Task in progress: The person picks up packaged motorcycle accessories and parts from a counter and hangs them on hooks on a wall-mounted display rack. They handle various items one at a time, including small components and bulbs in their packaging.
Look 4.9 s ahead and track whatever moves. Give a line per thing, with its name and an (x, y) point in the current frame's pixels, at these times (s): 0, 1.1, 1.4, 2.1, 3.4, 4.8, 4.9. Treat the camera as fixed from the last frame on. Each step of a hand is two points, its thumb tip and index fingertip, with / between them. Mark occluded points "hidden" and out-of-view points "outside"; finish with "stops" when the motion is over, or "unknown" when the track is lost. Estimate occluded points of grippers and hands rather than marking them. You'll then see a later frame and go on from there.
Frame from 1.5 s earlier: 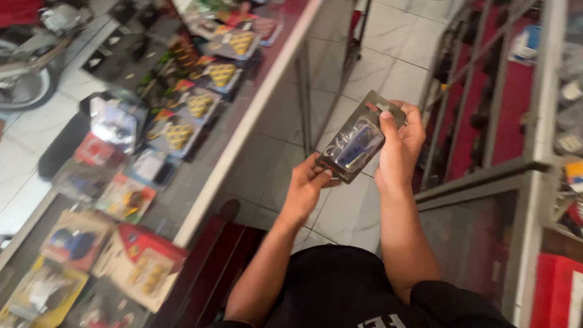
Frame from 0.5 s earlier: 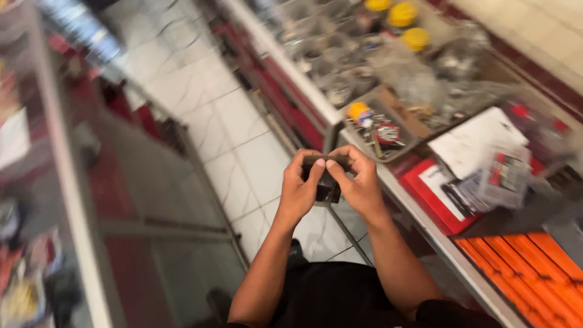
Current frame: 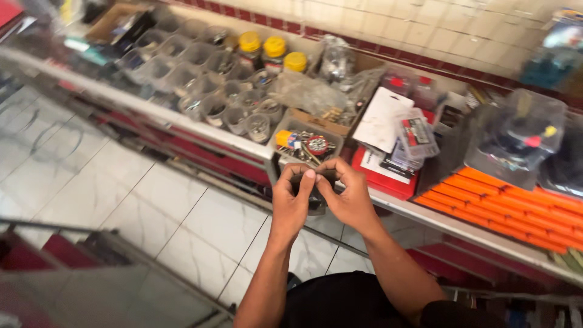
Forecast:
dark blister pack with blue part: (315, 190) outside (581, 44) (534, 48) (527, 20) (509, 22) (508, 22)
left hand: (311, 172)/(314, 173) outside outside outside outside outside outside

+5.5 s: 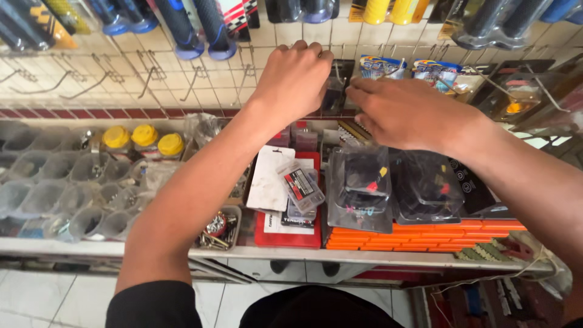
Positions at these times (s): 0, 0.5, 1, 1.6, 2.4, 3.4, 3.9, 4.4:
left hand: (319, 82)/(319, 67) (323, 154)/(321, 134) (285, 265)/(276, 248) outside outside unknown
right hand: (359, 119)/(354, 93) (373, 206)/(360, 159) (321, 314)/(297, 267) outside outside outside unknown

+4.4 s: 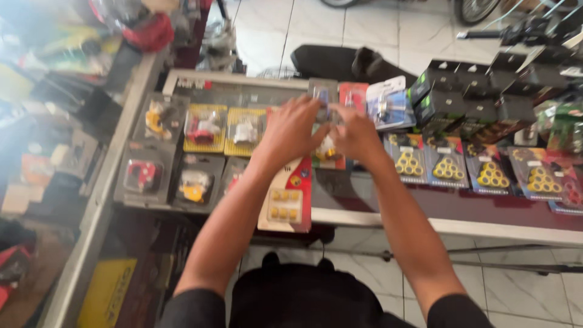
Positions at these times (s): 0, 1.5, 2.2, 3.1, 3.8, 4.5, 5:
dark blister pack with blue part: (323, 97) (349, 65) (348, 64) (345, 43) (354, 26) (392, 107) (443, 198)
left hand: (326, 129)/(318, 109) (348, 64)/(332, 45) (350, 61)/(333, 53) (345, 41)/(337, 26) (355, 29)/outside (411, 71)/(417, 45) (471, 169)/(478, 157)
right hand: (331, 127)/(330, 106) (340, 88)/(347, 70) (344, 89)/(350, 70) (358, 74)/(369, 57) (345, 74)/(374, 34) (366, 148)/(413, 116) (405, 220)/(457, 209)

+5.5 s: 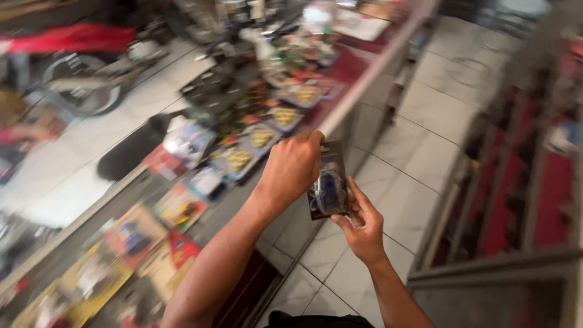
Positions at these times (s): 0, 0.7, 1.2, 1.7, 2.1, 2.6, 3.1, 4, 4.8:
dark blister pack with blue part: (328, 182) (541, 261) outside outside outside hidden hidden hidden hidden
left hand: (317, 149)/(316, 144) outside outside outside outside unknown
right hand: (333, 216)/(350, 179) outside/(569, 267) outside outside outside unknown

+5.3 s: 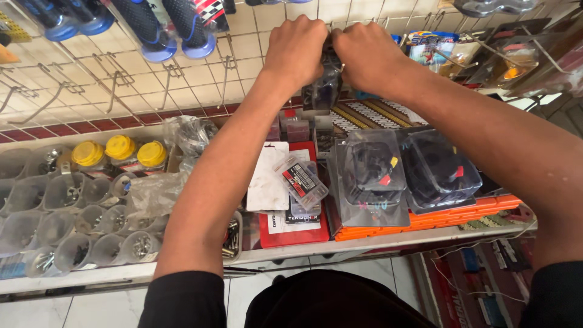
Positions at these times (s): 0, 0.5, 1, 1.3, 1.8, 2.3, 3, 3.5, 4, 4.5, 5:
left hand: (312, 64)/(314, 43) (315, 62)/(312, 43) (315, 59)/(312, 47) (322, 70)/(318, 45) (322, 124)/(316, 98) (301, 212)/(288, 193) outside outside outside outside unknown
right hand: (351, 71)/(347, 46) (354, 70)/(347, 45) (356, 65)/(350, 47) (366, 76)/(350, 49) (371, 170)/(368, 135) (333, 249)/(326, 211) outside outside outside outside outside

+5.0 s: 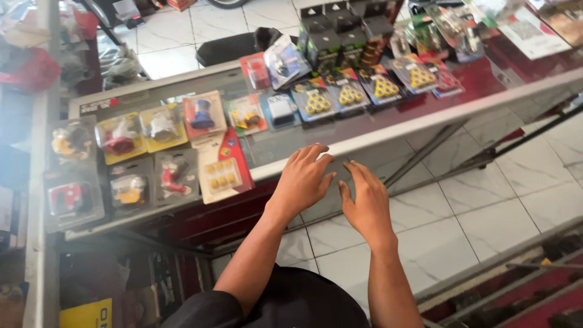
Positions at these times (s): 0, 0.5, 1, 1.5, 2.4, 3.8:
red blister pack with red part: (256, 71) (256, 71) (256, 71) (256, 71) (201, 37) (181, 7)
left hand: (332, 175)/(330, 159) (286, 150)/(282, 129) (266, 108)/(258, 104) (246, 69)/(214, 66) (228, 57)/(197, 58) (216, 33)/(175, 31)
right hand: (341, 183)/(347, 164) (298, 152)/(301, 133) (279, 122)/(277, 109) (253, 80)/(245, 65) (245, 73)/(235, 51) (232, 114)/(216, 84)

